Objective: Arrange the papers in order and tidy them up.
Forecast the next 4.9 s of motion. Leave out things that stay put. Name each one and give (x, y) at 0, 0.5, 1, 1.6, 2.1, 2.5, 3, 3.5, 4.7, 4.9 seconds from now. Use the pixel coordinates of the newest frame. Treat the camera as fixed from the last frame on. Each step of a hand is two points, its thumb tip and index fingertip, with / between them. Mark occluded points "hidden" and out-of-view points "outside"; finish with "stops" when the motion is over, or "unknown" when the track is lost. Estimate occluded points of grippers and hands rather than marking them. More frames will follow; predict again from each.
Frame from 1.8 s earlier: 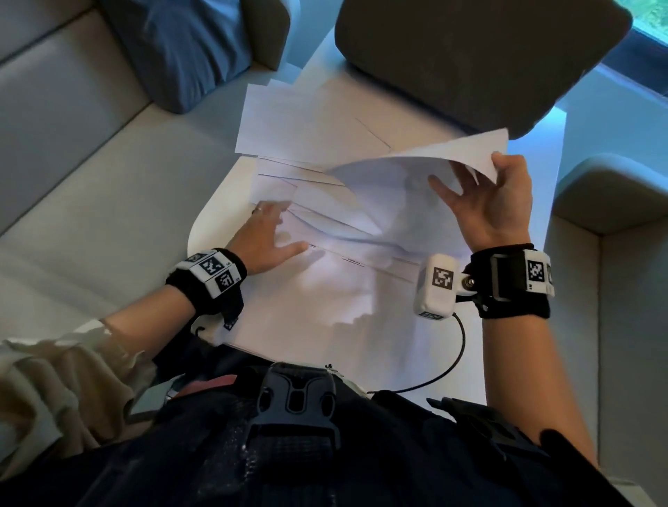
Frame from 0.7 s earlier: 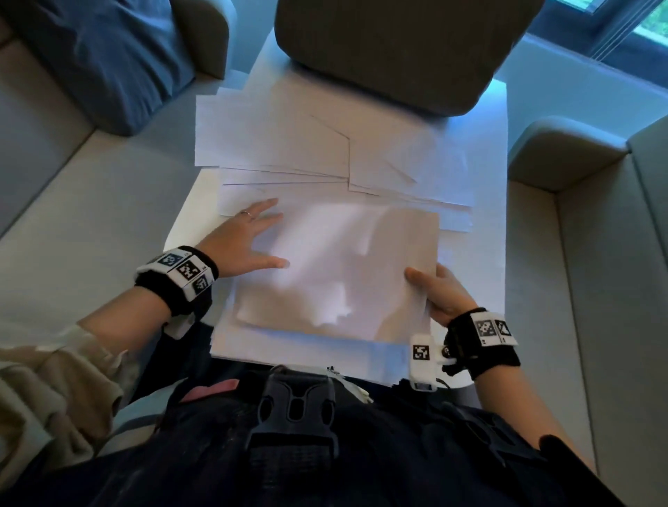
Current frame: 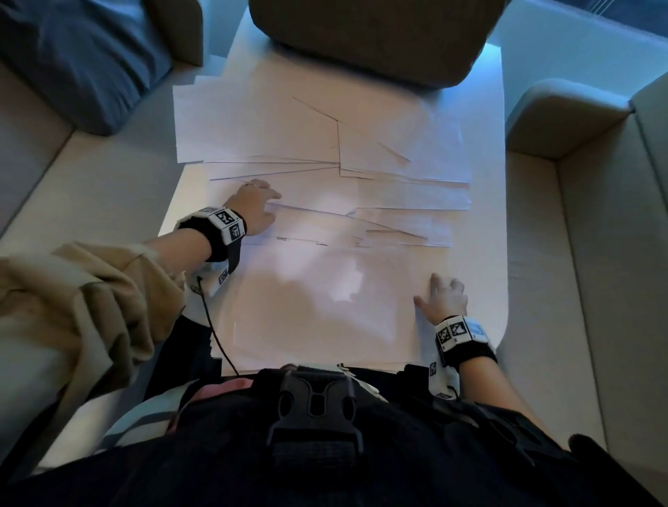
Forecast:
paper sheet with printed table: (313, 192) (313, 192) (349, 160) (357, 110) (384, 83) (344, 256) (318, 303) stops
blank white paper sheet: hidden hidden hidden hidden hidden hidden (406, 230) (406, 230) (398, 218) (397, 179)
left hand: (271, 213)/(278, 195) (304, 208)/(304, 188) (290, 187)/(323, 165) (301, 123)/(328, 112) (297, 75)/(323, 40) (274, 229)/(254, 169) (242, 282)/(223, 238) (257, 300)/(219, 259) stops
right hand: (417, 294)/(434, 279) (412, 292)/(427, 271) (412, 293)/(426, 271) (410, 295)/(426, 272) (421, 244)/(427, 243) (430, 252)/(427, 253) (410, 288)/(414, 289) (422, 243)/(446, 239) (439, 191)/(429, 195) (461, 149)/(453, 151)

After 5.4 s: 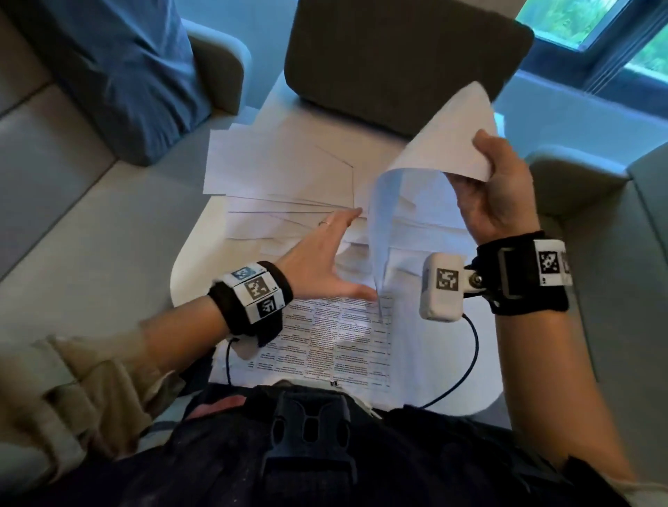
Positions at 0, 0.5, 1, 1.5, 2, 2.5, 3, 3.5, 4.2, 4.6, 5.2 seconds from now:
blank white paper sheet: (423, 167) (394, 223) (375, 227) (328, 324) (326, 332) stops
bunch of white paper sheets: hidden hidden hidden hidden (353, 261) (353, 261) (353, 261) (355, 262) (370, 168) (418, 156) (386, 235)
left hand: (378, 295)/(361, 212) (326, 237)/(322, 254) (318, 247)/(314, 293) (245, 327)/(245, 311) (281, 271)/(285, 261) (324, 274)/(333, 250) (323, 270)/(327, 249) (335, 260)/(335, 252) (363, 111)/(366, 111) (381, 80)/(383, 78) (316, 183)/(308, 171)
right hand: (472, 137)/(469, 135) (440, 227)/(448, 191) (418, 211)/(414, 172) (415, 362)/(403, 336) (421, 367)/(446, 336) (419, 368)/(442, 330) (419, 367)/(443, 329) (419, 368)/(444, 330) (419, 358)/(441, 330) (424, 258)/(447, 240) (445, 248)/(435, 251)

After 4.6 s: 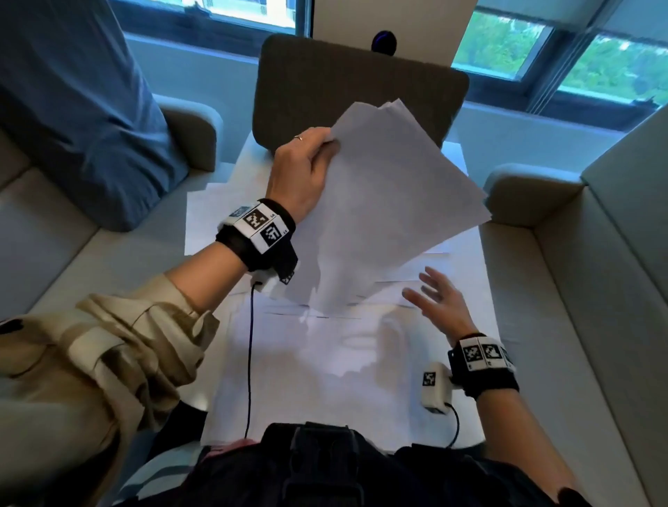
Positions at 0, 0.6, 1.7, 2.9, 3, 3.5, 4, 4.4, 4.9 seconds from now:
bunch of white paper sheets: (376, 204) (361, 275) (331, 387) (331, 387) (331, 387) (331, 387) (331, 387) (331, 387) hidden
bunch of white paper sheets: (388, 236) (388, 236) (388, 236) (397, 231) (399, 230) (404, 214) (401, 258) (360, 313) (317, 377)
left hand: (332, 142)/(335, 139) (289, 234)/(281, 224) (251, 332)/(242, 304) (346, 241)/(348, 238) (349, 240)/(352, 238) (373, 224)/(365, 227) (335, 205)/(338, 182) (292, 250)/(300, 233) (256, 321)/(253, 301)
right hand: (402, 291)/(423, 269) (419, 279)/(411, 283) (400, 344)/(404, 330) (421, 373)/(438, 345) (421, 374)/(438, 344) (423, 374)/(439, 344) (435, 328)/(455, 314) (428, 295)/(430, 292) (396, 346)/(402, 345)

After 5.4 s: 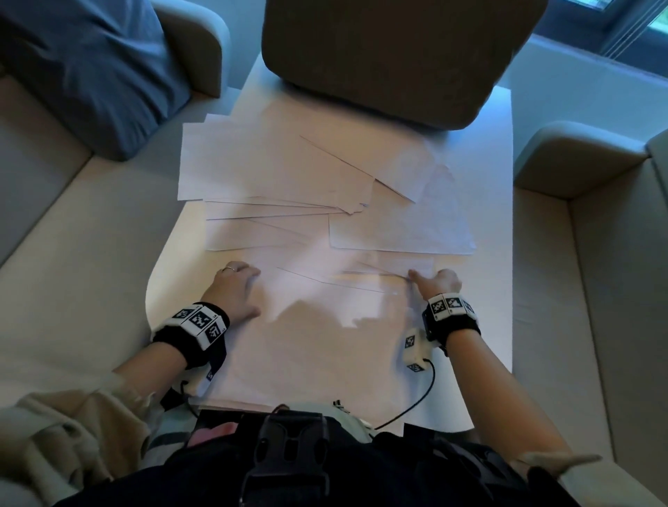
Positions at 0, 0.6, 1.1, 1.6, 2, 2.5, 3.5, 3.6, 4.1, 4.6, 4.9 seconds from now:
bunch of white paper sheets: (386, 266) (386, 266) (378, 266) (358, 225) (322, 228) (300, 186) (256, 181) (254, 179) (241, 135) (206, 104) (181, 67)
blank white paper sheet: hidden hidden hidden hidden hidden (348, 278) (348, 278) (334, 266) (319, 222) (255, 288) hidden
left hand: (260, 313)/(257, 273) (260, 311)/(257, 273) (260, 311)/(256, 272) (264, 310)/(252, 262) (321, 256)/(294, 189) (262, 184)/(255, 191) (224, 196)/(215, 203) (225, 195)/(217, 204) (169, 164)/(133, 110) (147, 174)/(148, 117) (156, 166)/(118, 99)
right hand: (408, 270)/(433, 280) (399, 274)/(421, 277) (400, 271)/(416, 269) (424, 214)/(450, 206) (376, 199)/(397, 157) (424, 200)/(430, 188) (388, 267)/(390, 263) (393, 258)/(394, 257) (376, 194)/(371, 178) (381, 154)/(376, 152) (402, 144)/(400, 142)

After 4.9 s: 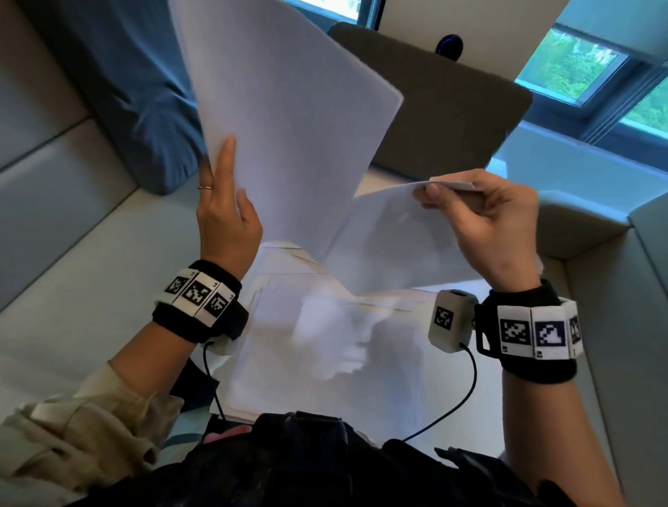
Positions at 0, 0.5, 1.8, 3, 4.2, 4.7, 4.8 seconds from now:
bunch of white paper sheets: (287, 125) (293, 124) (379, 243) hidden hidden hidden hidden
blank white paper sheet: (407, 240) (422, 259) (399, 283) (328, 364) stops
blank white paper sheet: (287, 261) (287, 261) (287, 261) (287, 261) (320, 252) (341, 235) (345, 236)
left hand: (238, 191)/(225, 142) (232, 201)/(233, 134) (331, 253)/(354, 224) (249, 281)/(226, 267) (290, 228)/(279, 221) (349, 194)/(331, 202) (360, 199)/(349, 206)
right hand: (430, 186)/(428, 184) (444, 191)/(443, 194) (448, 266)/(449, 281) (402, 387)/(434, 365) (400, 389)/(434, 364) (413, 359)/(440, 340) (409, 334)/(437, 309)

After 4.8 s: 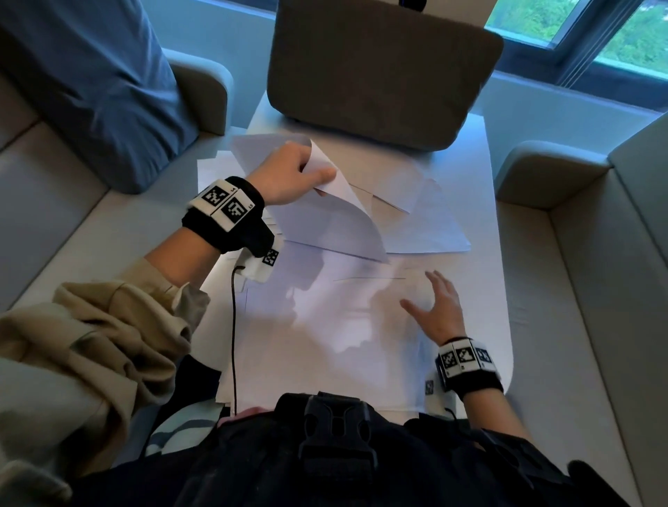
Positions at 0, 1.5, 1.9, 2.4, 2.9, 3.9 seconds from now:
blank white paper sheet: (324, 209) (388, 271) (387, 271) (391, 269) (389, 271) (376, 135)
blank white paper sheet: (276, 225) (276, 225) (276, 225) (277, 226) (274, 207) (327, 204)
left hand: (335, 170)/(325, 179) (221, 222)/(210, 227) (221, 210)/(218, 215) (237, 219)/(235, 223) (230, 211)/(232, 202) (337, 132)/(343, 113)
right hand: (402, 300)/(427, 272) (423, 285)/(424, 287) (418, 283)/(419, 285) (422, 282)/(424, 284) (423, 281)/(425, 284) (412, 200)/(402, 195)

